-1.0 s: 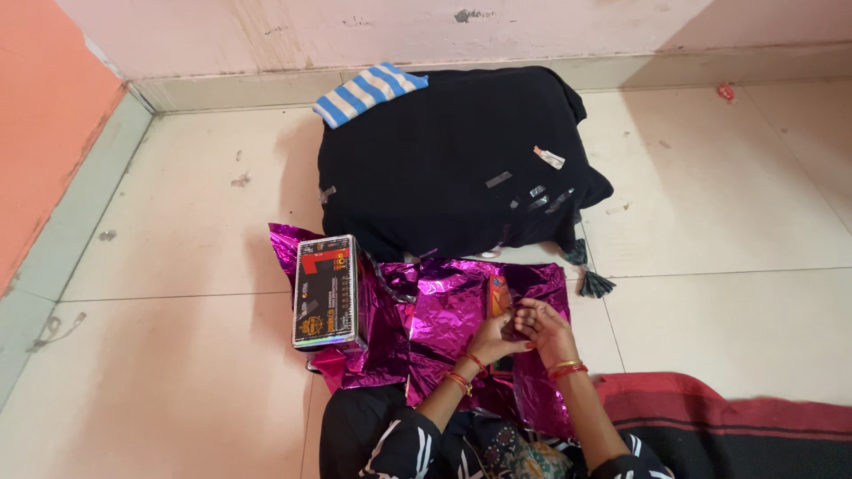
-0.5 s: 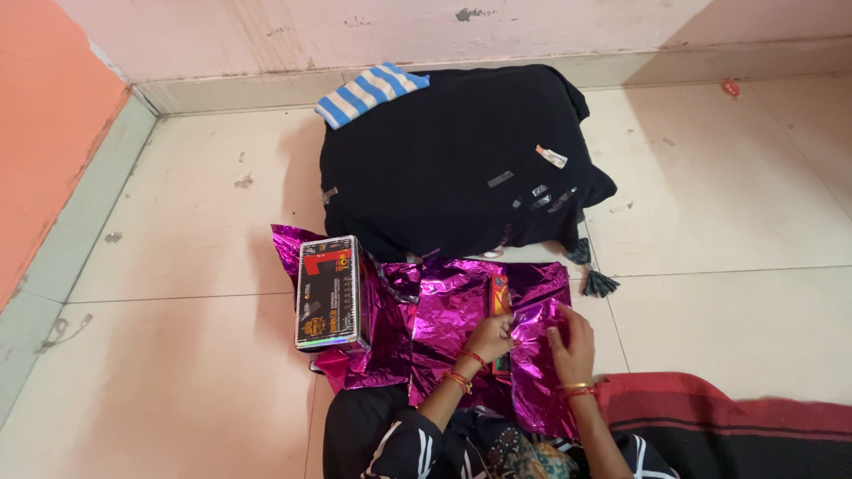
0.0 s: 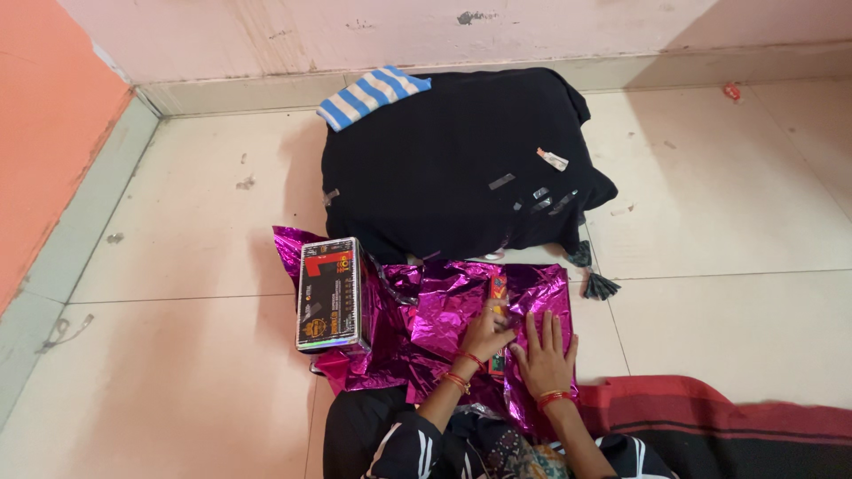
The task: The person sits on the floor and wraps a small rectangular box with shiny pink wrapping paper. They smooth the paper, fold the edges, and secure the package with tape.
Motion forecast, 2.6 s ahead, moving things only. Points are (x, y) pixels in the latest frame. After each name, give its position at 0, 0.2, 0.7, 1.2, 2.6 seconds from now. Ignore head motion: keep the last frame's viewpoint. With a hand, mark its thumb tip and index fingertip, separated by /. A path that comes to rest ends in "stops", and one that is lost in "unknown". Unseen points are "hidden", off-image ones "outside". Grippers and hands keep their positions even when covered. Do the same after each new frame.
left hand: (513, 332)/(503, 304) (503, 327)/(495, 302) (502, 319)/(490, 307) (507, 322)/(494, 304) (519, 334)/(498, 299)
right hand: (513, 344)/(531, 312) (514, 343)/(528, 312) (510, 341)/(522, 309) (524, 310)/(530, 297) (520, 268)/(527, 262)

